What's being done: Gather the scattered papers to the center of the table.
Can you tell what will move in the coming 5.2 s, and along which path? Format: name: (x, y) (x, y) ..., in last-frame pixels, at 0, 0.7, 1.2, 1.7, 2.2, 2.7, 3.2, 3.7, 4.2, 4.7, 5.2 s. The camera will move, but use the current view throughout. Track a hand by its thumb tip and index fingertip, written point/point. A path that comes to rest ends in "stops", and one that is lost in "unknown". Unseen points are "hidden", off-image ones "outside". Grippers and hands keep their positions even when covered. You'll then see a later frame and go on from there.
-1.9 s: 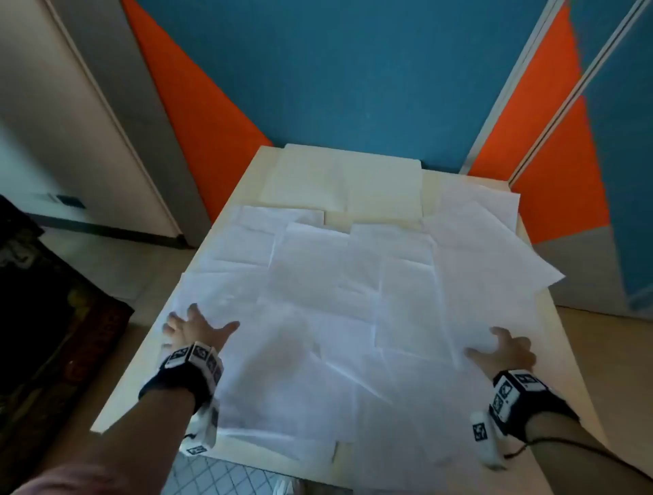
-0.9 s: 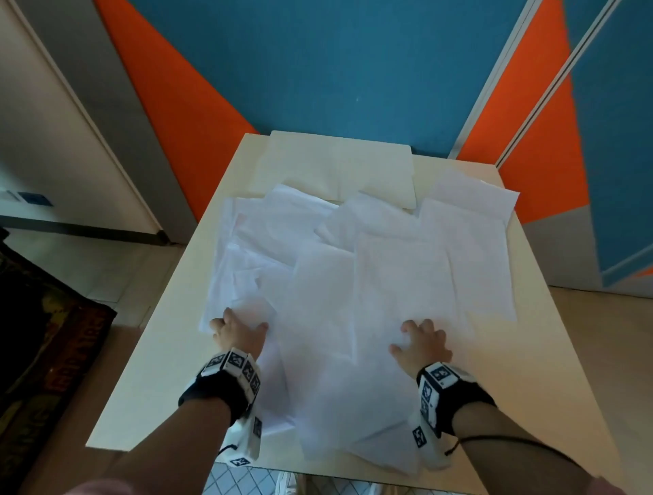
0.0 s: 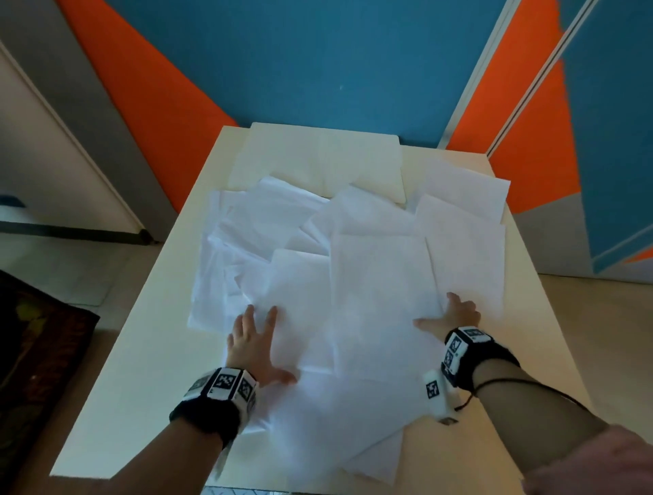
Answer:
pile of white papers: (332, 311) (340, 300) (337, 301) (333, 300) (327, 309) (330, 311) (335, 312) (339, 302) (338, 292) (339, 299) (348, 298)
white paper sheet: (362, 215) (362, 215) (362, 215) (362, 215) (362, 215) (356, 206) (352, 202) (342, 199) (342, 182) (353, 187) (353, 187)
left hand: (298, 373)/(270, 300) (274, 292)/(247, 292) (285, 282)/(232, 275) (283, 289)/(252, 267) (269, 283)/(251, 280) (262, 290)/(245, 284) (287, 271)/(268, 257) (257, 258)/(225, 246) (261, 269)/(235, 252) (268, 261)/(248, 273) (311, 258)/(289, 255)
right hand: (415, 322)/(450, 299) (437, 274)/(448, 276) (440, 271)/(455, 263) (378, 317)/(376, 273) (394, 331)/(402, 291) (392, 300)/(413, 276) (408, 353)/(439, 333) (431, 337)/(482, 331) (414, 293)/(437, 271) (412, 291)/(417, 289) (382, 288)/(392, 273)

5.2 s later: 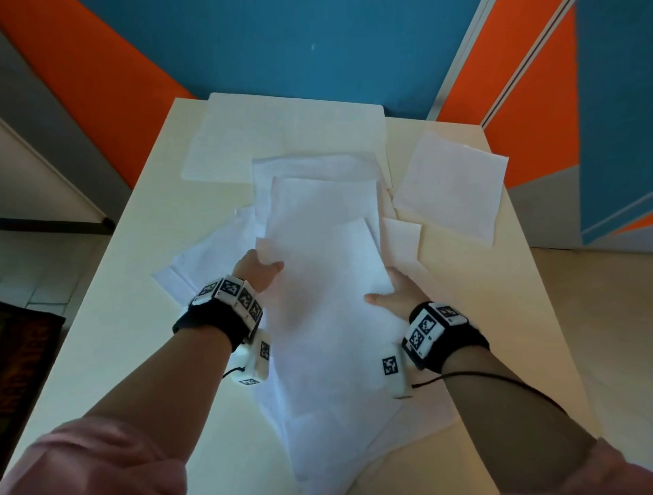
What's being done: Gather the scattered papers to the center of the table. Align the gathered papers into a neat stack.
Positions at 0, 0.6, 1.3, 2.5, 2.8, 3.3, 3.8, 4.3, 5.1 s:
pile of white papers: (326, 306) (331, 311) (326, 320) (342, 327) (341, 325) (340, 328) (329, 339) (334, 334) (327, 325)
white paper sheet: (452, 185) (452, 185) (452, 185) (453, 194) (443, 204) (353, 249) (336, 273) (333, 271) (333, 268)
white paper sheet: (318, 170) (318, 170) (318, 170) (318, 170) (318, 170) (318, 170) (318, 170) (369, 189) (371, 185)
left hand: (282, 262)/(257, 257) (251, 242)/(234, 216) (244, 267)/(212, 260) (273, 286)/(225, 260) (274, 286)/(226, 260) (264, 277)/(226, 258) (220, 315)/(178, 325) (264, 295)/(219, 261) (297, 320)/(258, 280)
right hand: (365, 294)/(377, 274) (397, 278)/(403, 257) (390, 282)/(398, 280) (433, 241)/(440, 232) (449, 253)/(443, 242) (397, 304)/(361, 279) (404, 273)/(420, 256) (385, 291)/(402, 275) (412, 226)/(450, 225)

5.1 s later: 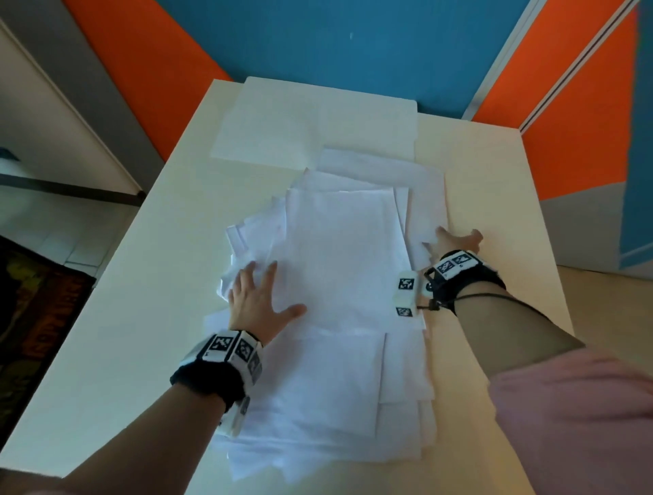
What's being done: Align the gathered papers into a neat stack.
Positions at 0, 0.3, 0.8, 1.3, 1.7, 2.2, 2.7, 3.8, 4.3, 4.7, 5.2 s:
pile of white papers: (332, 311) (333, 312) (329, 317) (319, 322) (322, 318) (327, 313) (329, 305) (331, 306) (333, 314) (343, 301) (338, 295)
white paper sheet: (393, 179) (400, 187) (453, 221) (377, 249) (358, 250) (362, 255) (351, 247) (339, 244) (327, 245) (340, 249) (340, 243)
left hand: (303, 302)/(270, 260) (303, 308)/(274, 265) (303, 308)/(275, 265) (247, 297)/(227, 285) (240, 319)/(220, 304) (221, 321)/(221, 328) (269, 275)/(237, 254) (269, 280)/(249, 274) (260, 243)/(223, 240) (264, 256)/(248, 269) (291, 258)/(273, 263)
right hand: (430, 224)/(470, 228) (438, 242)/(435, 235) (431, 265)/(420, 269) (370, 316)/(376, 341) (404, 302)/(440, 281) (416, 312)/(420, 314) (392, 298)/(417, 285) (404, 307)/(405, 313) (422, 368)/(476, 366) (430, 339)/(479, 342) (428, 324)/(456, 318)

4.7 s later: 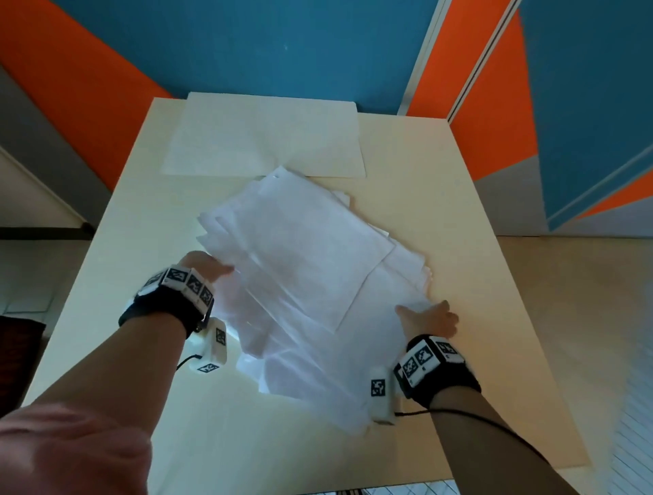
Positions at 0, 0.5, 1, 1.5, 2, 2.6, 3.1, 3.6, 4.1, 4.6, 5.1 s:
pile of white papers: (316, 291) (311, 287) (309, 272) (297, 262) (302, 295) (298, 302) (297, 302) (289, 276) (289, 210) (306, 58) (313, 108)
white paper sheet: (306, 245) (306, 239) (294, 230) (290, 219) (292, 249) (283, 266) (279, 276) hidden hidden hidden hidden
left hand: (234, 261)/(220, 277) (261, 258)/(245, 267) (268, 265)/(251, 282) (259, 261)/(239, 269) (256, 277)/(241, 276) (225, 234)/(235, 259) (256, 269)/(249, 266) (242, 270)/(230, 267) (240, 209)/(236, 202) (258, 116)/(248, 90) (252, 130)/(221, 132)
right hand: (399, 311)/(441, 306) (396, 298)/(419, 289) (382, 290)/(389, 278) (381, 259)/(413, 232) (339, 248)/(343, 227) (330, 258)/(339, 235) (320, 258)/(331, 258) (370, 264)/(379, 251) (360, 210)/(377, 191) (394, 144)/(430, 129) (400, 186)/(425, 190)

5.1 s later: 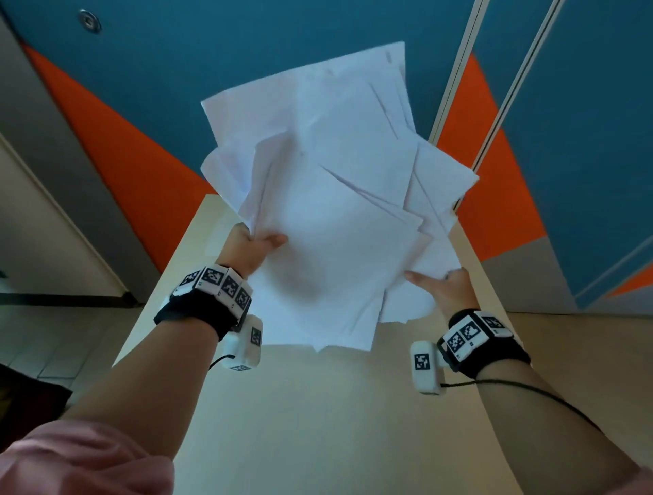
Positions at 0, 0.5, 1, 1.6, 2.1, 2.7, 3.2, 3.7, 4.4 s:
pile of white papers: (332, 214) (314, 339) (312, 365) (307, 364) (315, 366) (308, 370) (311, 363) (313, 365) (321, 338)
left hand: (284, 231)/(260, 232) (281, 324)/(255, 329) (275, 336)/(260, 342) (266, 335)/(254, 328) (251, 330)/(246, 334) (264, 325)/(244, 332) (273, 337)/(248, 331) (267, 317)/(241, 327) (288, 317)/(266, 300)
right hand: (405, 274)/(427, 278) (410, 312)/(416, 296) (351, 336)/(347, 330) (346, 305)/(350, 284) (378, 324)/(375, 328) (335, 319)/(338, 316) (331, 306)/(339, 285) (341, 323)/(341, 317) (360, 314)/(357, 297)

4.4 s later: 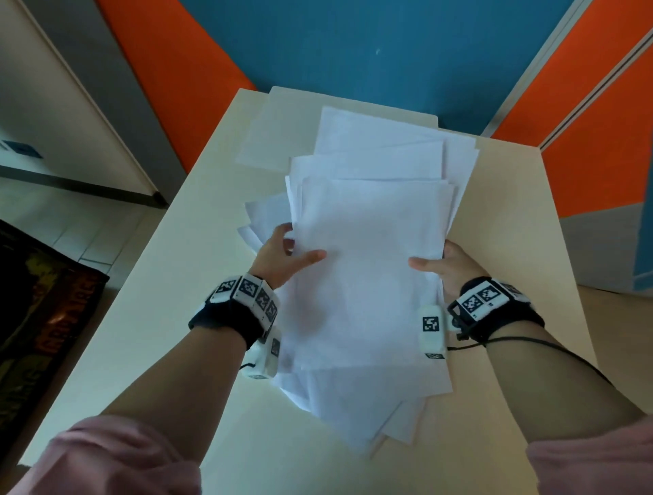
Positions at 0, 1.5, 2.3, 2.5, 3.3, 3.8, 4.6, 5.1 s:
pile of white papers: (357, 281) (341, 296) (375, 297) (386, 299) (355, 297) (360, 305) (358, 305) (352, 301)
left hand: (323, 252)/(299, 227) (286, 278)/(278, 280) (308, 279)/(276, 250) (310, 285)/(273, 265) (274, 247)/(281, 244) (283, 271)/(266, 288) (324, 266)/(279, 265) (310, 263)/(294, 262)
right hand: (408, 263)/(406, 241) (457, 280)/(451, 280) (444, 294)/(450, 286) (457, 305)/(466, 295) (408, 269)/(409, 248) (426, 282)/(441, 263) (398, 287)/(434, 257) (404, 281)/(403, 263)

